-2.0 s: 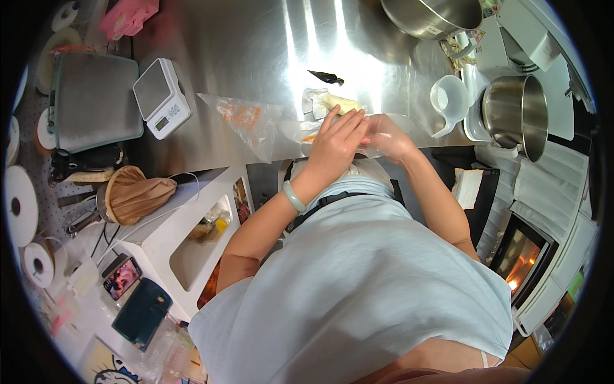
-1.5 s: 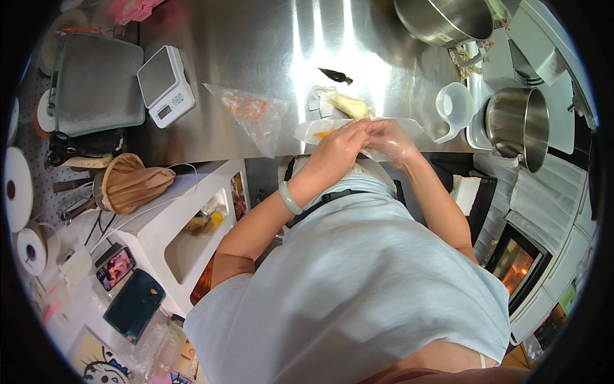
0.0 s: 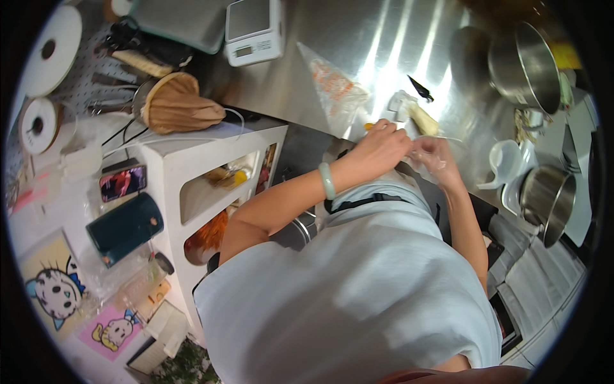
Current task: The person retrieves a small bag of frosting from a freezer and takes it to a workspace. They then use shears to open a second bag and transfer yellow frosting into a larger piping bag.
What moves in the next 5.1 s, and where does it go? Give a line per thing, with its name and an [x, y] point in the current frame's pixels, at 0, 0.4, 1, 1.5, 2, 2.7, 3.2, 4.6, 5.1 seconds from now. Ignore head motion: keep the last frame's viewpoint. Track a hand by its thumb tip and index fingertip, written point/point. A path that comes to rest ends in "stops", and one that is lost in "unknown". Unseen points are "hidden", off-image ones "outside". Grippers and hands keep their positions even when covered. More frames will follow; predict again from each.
large clear piping bag with yellow frosting: [413, 149] [412, 151] [420, 158] [424, 161] [422, 158] [409, 148] [411, 155] [438, 93] [435, 332]
small yellow frosting bag: hidden hidden hidden hidden [421, 161] hidden hidden [454, 215] [379, 346]
left hand: [398, 150]/[401, 150] [397, 149]/[407, 148] [406, 157]/[407, 158] [407, 161]/[408, 160] [404, 154]/[406, 156] [399, 150]/[400, 149] [393, 156]/[393, 158] [424, 109]/[425, 111] [433, 333]/[427, 333]
right hand: [412, 154]/[410, 155] [414, 155]/[409, 153] [423, 168]/[419, 166] [425, 175]/[425, 174] [424, 171]/[423, 169] [418, 156]/[417, 154] [418, 169]/[417, 169] [454, 237]/[447, 238] [368, 351]/[366, 347]

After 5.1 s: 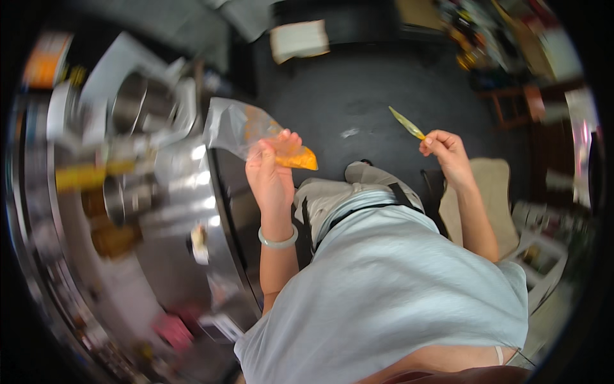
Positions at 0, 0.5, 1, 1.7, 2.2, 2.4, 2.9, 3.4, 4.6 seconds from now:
large clear piping bag with yellow frosting: [259, 137] [491, 54] [524, 31] [557, 100] [569, 119] [573, 121] [577, 104] [548, 60] [419, 99]
small yellow frosting bag: [408, 125] [519, 144] [533, 125] [541, 201] hidden hidden hidden hidden hidden
left hand: [261, 142]/[277, 136] [485, 42]/[496, 53] [524, 26]/[524, 35] [559, 97]/[555, 102] [571, 117]/[568, 121] [573, 123]/[571, 126] [578, 103]/[575, 106] [551, 56]/[549, 60] [409, 100]/[410, 91]
right hand: [426, 138]/[422, 145] [518, 160]/[512, 157] [531, 131]/[527, 128] [540, 200]/[538, 201] [531, 194]/[530, 198] [562, 148]/[557, 142] [578, 110]/[576, 116] [554, 84]/[550, 92] [441, 84]/[449, 87]

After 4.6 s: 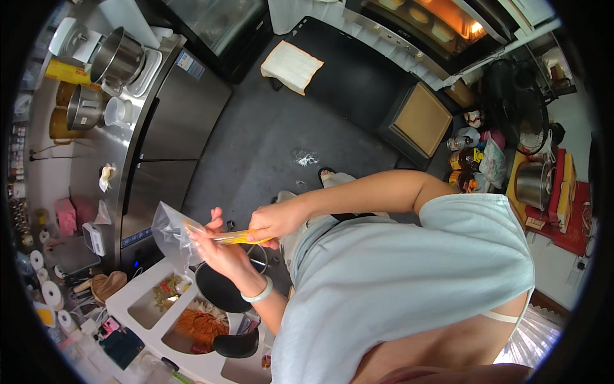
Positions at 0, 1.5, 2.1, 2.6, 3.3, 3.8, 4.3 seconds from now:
large clear piping bag with yellow frosting: [203, 237] [76, 203] [65, 195] [67, 199] [67, 195] [68, 199] [69, 181]
left hand: [193, 233]/[210, 225] [69, 203]/[76, 195] [58, 199]/[65, 192] [62, 204]/[68, 195] [58, 201]/[65, 194] [58, 205]/[65, 199] [62, 182]/[71, 180]
right hand: [248, 240]/[267, 245] [88, 189]/[94, 188] [78, 191]/[84, 191] [75, 197]/[80, 196] [78, 182]/[86, 184] [82, 181]/[89, 182] [73, 184]/[78, 187]

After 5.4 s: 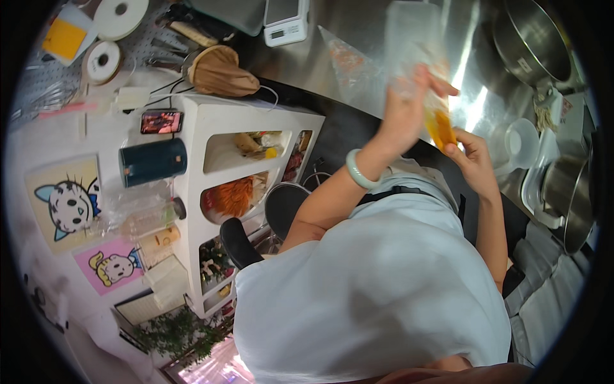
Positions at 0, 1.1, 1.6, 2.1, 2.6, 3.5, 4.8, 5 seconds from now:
large clear piping bag with yellow frosting: [425, 79] [418, 82] [434, 89] [457, 106] [389, 73] [384, 56] [393, 29] [393, 37]
left hand: [419, 65]/[441, 94] [412, 67]/[424, 100] [429, 77]/[436, 109] [455, 107]/[457, 123] [393, 69]/[404, 86] [385, 43]/[399, 66] [385, 8]/[395, 28] [390, 18]/[401, 40]
right hand: [445, 145]/[439, 139] [428, 141]/[429, 150] [428, 132]/[424, 145] [439, 128]/[430, 133] [419, 142]/[417, 160] [400, 118]/[403, 120] [418, 96]/[406, 105] [411, 107]/[411, 110]

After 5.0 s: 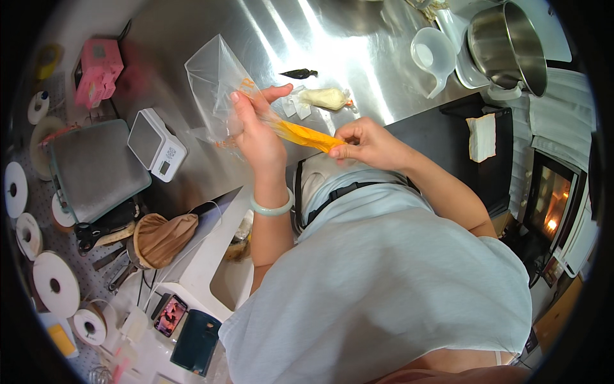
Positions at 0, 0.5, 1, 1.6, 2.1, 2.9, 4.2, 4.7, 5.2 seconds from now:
large clear piping bag with yellow frosting: [254, 108] [258, 113] [241, 123] [248, 131] [233, 135] [238, 139] [215, 136] [222, 142] [232, 140]
left hand: [235, 94]/[264, 105] [242, 105]/[274, 120] [223, 115]/[254, 120] [234, 128]/[267, 122] [217, 136]/[248, 138] [211, 133]/[238, 130] [194, 113]/[223, 121] [191, 122]/[223, 128] [224, 120]/[260, 128]
right hand: [331, 154]/[331, 150] [296, 154]/[314, 171] [307, 155]/[310, 165] [313, 159]/[312, 142] [290, 176]/[305, 186] [327, 173]/[324, 185] [276, 179]/[285, 173] [293, 177]/[299, 177] [266, 170]/[275, 178]

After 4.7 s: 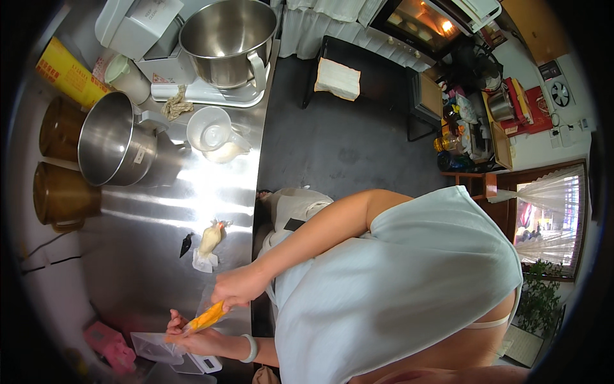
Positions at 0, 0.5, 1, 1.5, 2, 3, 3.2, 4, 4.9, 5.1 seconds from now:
large clear piping bag with yellow frosting: [182, 332] [184, 327] [188, 340] [206, 329] [202, 312] [182, 310] [185, 287] [174, 267] [180, 265] [175, 259]
left hand: [164, 336]/[178, 324] [170, 324]/[187, 309] [178, 336]/[183, 324] [196, 338]/[198, 319] [194, 321]/[202, 310] [181, 325]/[197, 308] [194, 291]/[221, 288] [209, 290]/[228, 285] [228, 294]/[234, 286] [231, 295]/[238, 288]
right hand: [229, 311]/[234, 305] [213, 322]/[226, 319] [226, 321]/[231, 311] [242, 298]/[243, 292] [229, 311]/[246, 302] [225, 290]/[232, 282] [200, 291]/[194, 280] [149, 253]/[172, 252] [149, 253]/[174, 254] [148, 258]/[173, 261]

